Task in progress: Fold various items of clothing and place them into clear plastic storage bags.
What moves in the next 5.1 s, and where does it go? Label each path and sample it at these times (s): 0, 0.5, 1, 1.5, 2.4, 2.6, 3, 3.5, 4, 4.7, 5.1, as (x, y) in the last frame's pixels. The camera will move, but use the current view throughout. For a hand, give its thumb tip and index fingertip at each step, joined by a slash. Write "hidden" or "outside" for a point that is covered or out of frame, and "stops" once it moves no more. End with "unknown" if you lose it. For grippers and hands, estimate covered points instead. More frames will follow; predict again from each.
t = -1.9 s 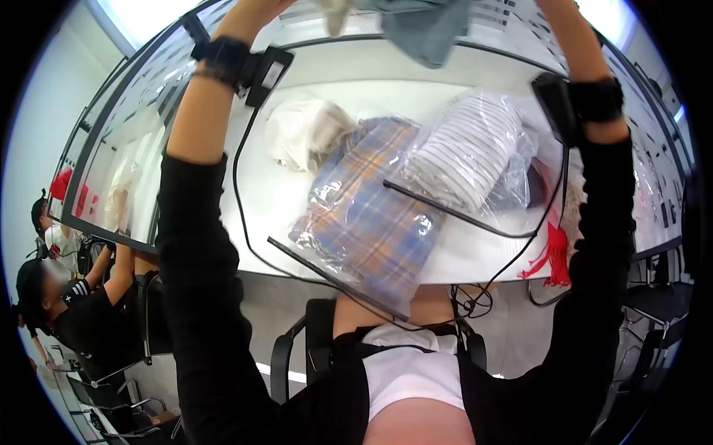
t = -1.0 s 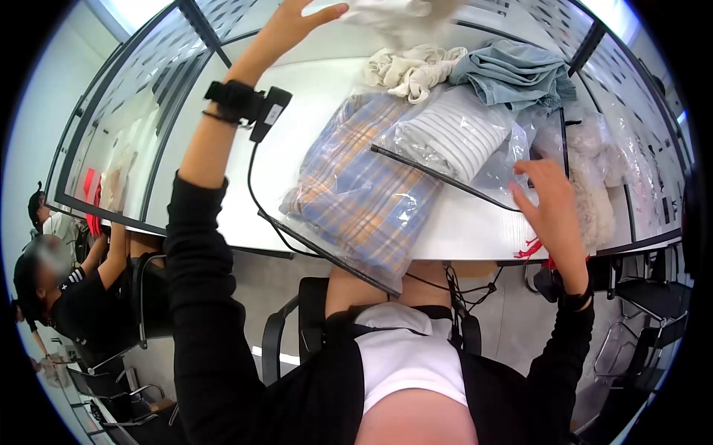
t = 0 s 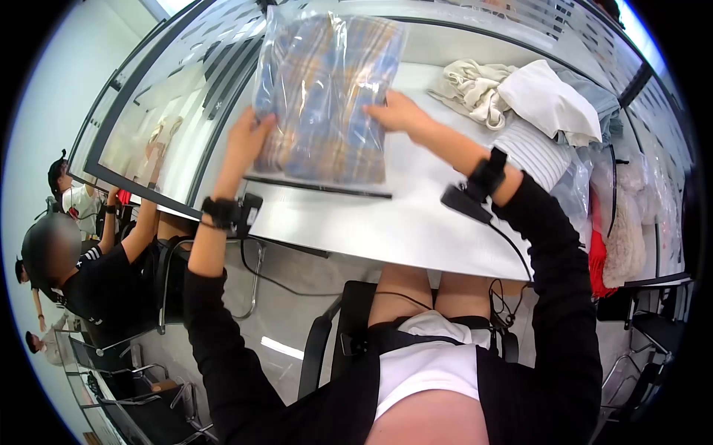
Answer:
striped garment in clear bag: (535, 158) (535, 158) (535, 158) (535, 158) (545, 176) (546, 179) (546, 175) (546, 178) (553, 180) (545, 185) (545, 185)
empty clear plastic bag: hidden hidden hidden hidden (672, 223) (672, 223) (672, 223) (671, 225) hidden (355, 23) (94, 30)
left hand: (276, 121)/(267, 111) (333, 127)/(322, 92) (332, 131)/(322, 98) (334, 124)/(330, 92) (495, 196)/(540, 159) (496, 196)/(538, 158) (497, 197)/(536, 157) (499, 198)/(536, 157) (506, 193)/(532, 136) (318, 33)/(284, 8) outside/(166, 15)
right hand: (358, 113)/(369, 106) (352, 127)/(339, 83) unknown

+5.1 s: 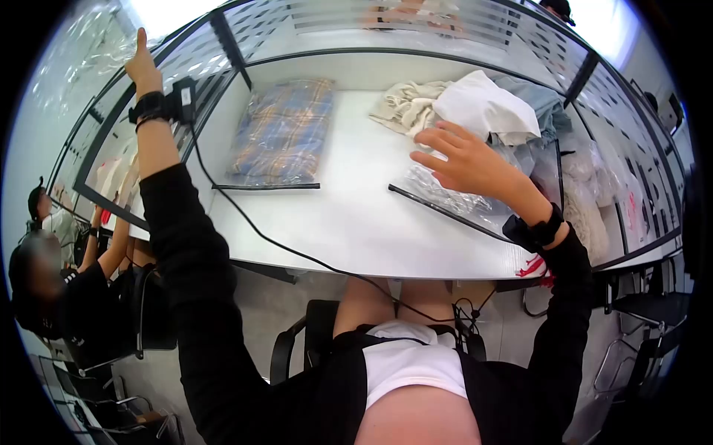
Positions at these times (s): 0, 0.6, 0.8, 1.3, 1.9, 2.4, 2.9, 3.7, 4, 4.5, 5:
white T-shirt: (486, 107) (486, 107) (480, 106) (479, 115) (474, 89) (429, 122) (387, 201) (360, 188) (369, 149) (373, 188) (373, 193)
empty clear plastic bag: (84, 61) (161, 127) (161, 127) (161, 127) (161, 127) (161, 127) (161, 127) hidden hidden hidden hidden
left hand: (144, 34)/(142, 52) (417, 160)/(418, 127) (431, 163)/(431, 130) (419, 155)/(428, 128) (431, 91)/(419, 58) (409, 106)/(389, 84) (361, 192)/(348, 177) (294, 168)/(297, 173) (263, 134)/(265, 137) (73, 58)/(81, 39) unknown
right hand: (438, 169)/(420, 154) (497, 141)/(496, 104) (492, 134)/(492, 108) (518, 118)/(515, 109) outside (476, 6)/(456, 17) (486, 141)/(489, 135) (432, 104)/(430, 93) (459, 69)/(454, 56) unknown

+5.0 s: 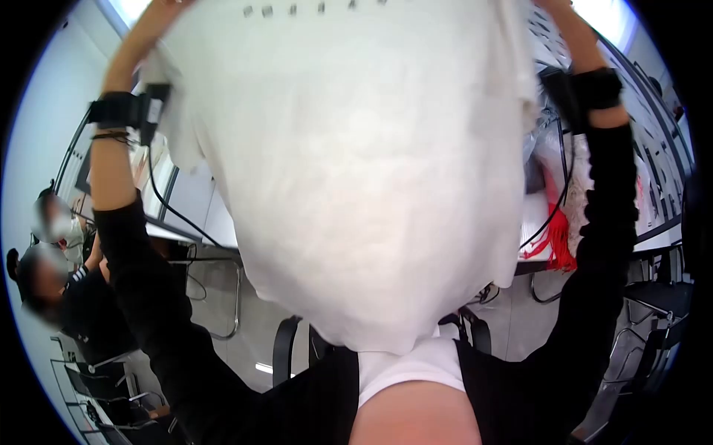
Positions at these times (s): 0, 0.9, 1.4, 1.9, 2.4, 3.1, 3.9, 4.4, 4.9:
white T-shirt: (361, 171) (370, 179) stops
striped garment in clear bag: (476, 159) (476, 159) (489, 150) (516, 155) (500, 161) stops

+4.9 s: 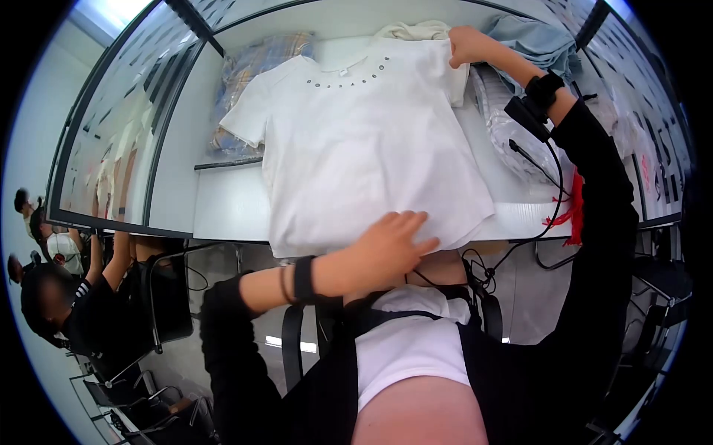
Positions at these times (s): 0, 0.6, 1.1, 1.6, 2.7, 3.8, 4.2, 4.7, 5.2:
left hand: (413, 256)/(432, 234) (424, 244)/(429, 239) (416, 251)/(420, 246) (403, 255)/(406, 250) (322, 194)/(322, 188) (305, 221)/(292, 215) (269, 235)/(262, 237) (274, 210)/(264, 202) (236, 115)/(222, 118)
right hand: (457, 66)/(456, 51) (455, 51)/(446, 39) (469, 60)/(460, 51) (458, 50)/(451, 48) (432, 60)/(418, 48) (471, 80)/(452, 70) (464, 79)/(450, 60) (429, 113)/(405, 93) (446, 95)/(444, 89)

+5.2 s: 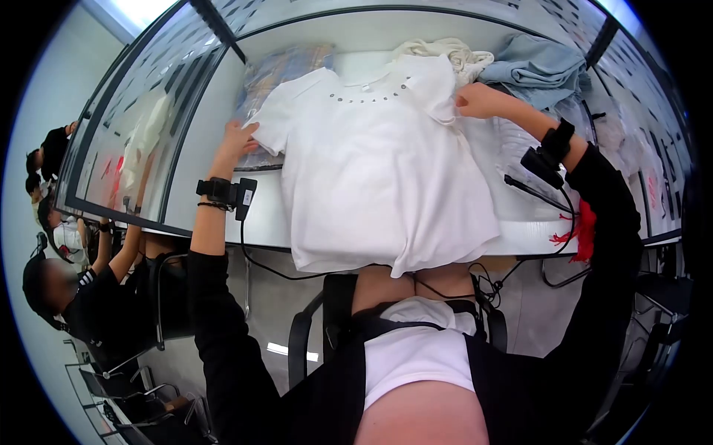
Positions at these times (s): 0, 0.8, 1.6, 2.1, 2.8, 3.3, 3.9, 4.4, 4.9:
white T-shirt: (384, 169) (390, 170) (386, 167) (373, 128) (366, 183) (370, 191) (379, 185) (423, 175) (439, 182)
left hand: (257, 122)/(242, 124) (328, 86)/(322, 87) (317, 81)/(316, 79) (282, 53)/(282, 41) (279, 205)/(278, 195) (272, 214)/(273, 196) (307, 199)/(304, 158) (398, 165)/(383, 105) (420, 172)/(429, 145)
right hand: (461, 113)/(459, 107) (455, 124)/(460, 116) (441, 71)/(440, 61) (444, 37)/(434, 16) (475, 198)/(473, 188) (479, 207)/(472, 196) (407, 233)/(396, 201) (436, 209)/(429, 184) (459, 199)/(460, 173)

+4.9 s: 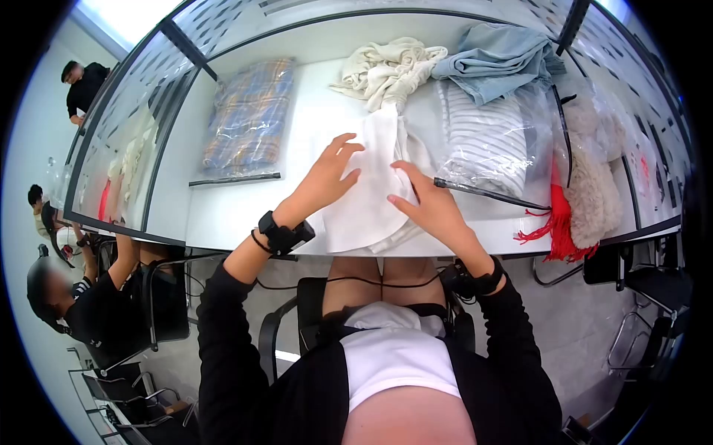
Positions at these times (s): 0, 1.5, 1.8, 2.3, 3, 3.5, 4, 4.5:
white T-shirt: (377, 184) (369, 184) (348, 193) (215, 186) (240, 174) (307, 149) stops
light blue jeans: (499, 62) (499, 62) (499, 62) (499, 62) (499, 62) (499, 62) (500, 62) (423, 91)
left hand: (358, 175)/(366, 148) (346, 198)/(344, 168) (344, 203)/(346, 171) (219, 192)/(212, 166) (288, 178)/(274, 139) (379, 77)/(397, 53) (447, 44)/(446, 35) (368, 192)/(364, 178)
right hand: (398, 199)/(401, 173) (415, 193)/(416, 182) (397, 196)/(383, 169) (269, 195)/(258, 172) (345, 139)/(340, 141) (379, 121)/(375, 123) (385, 108)/(380, 112) (439, 109)/(416, 102)

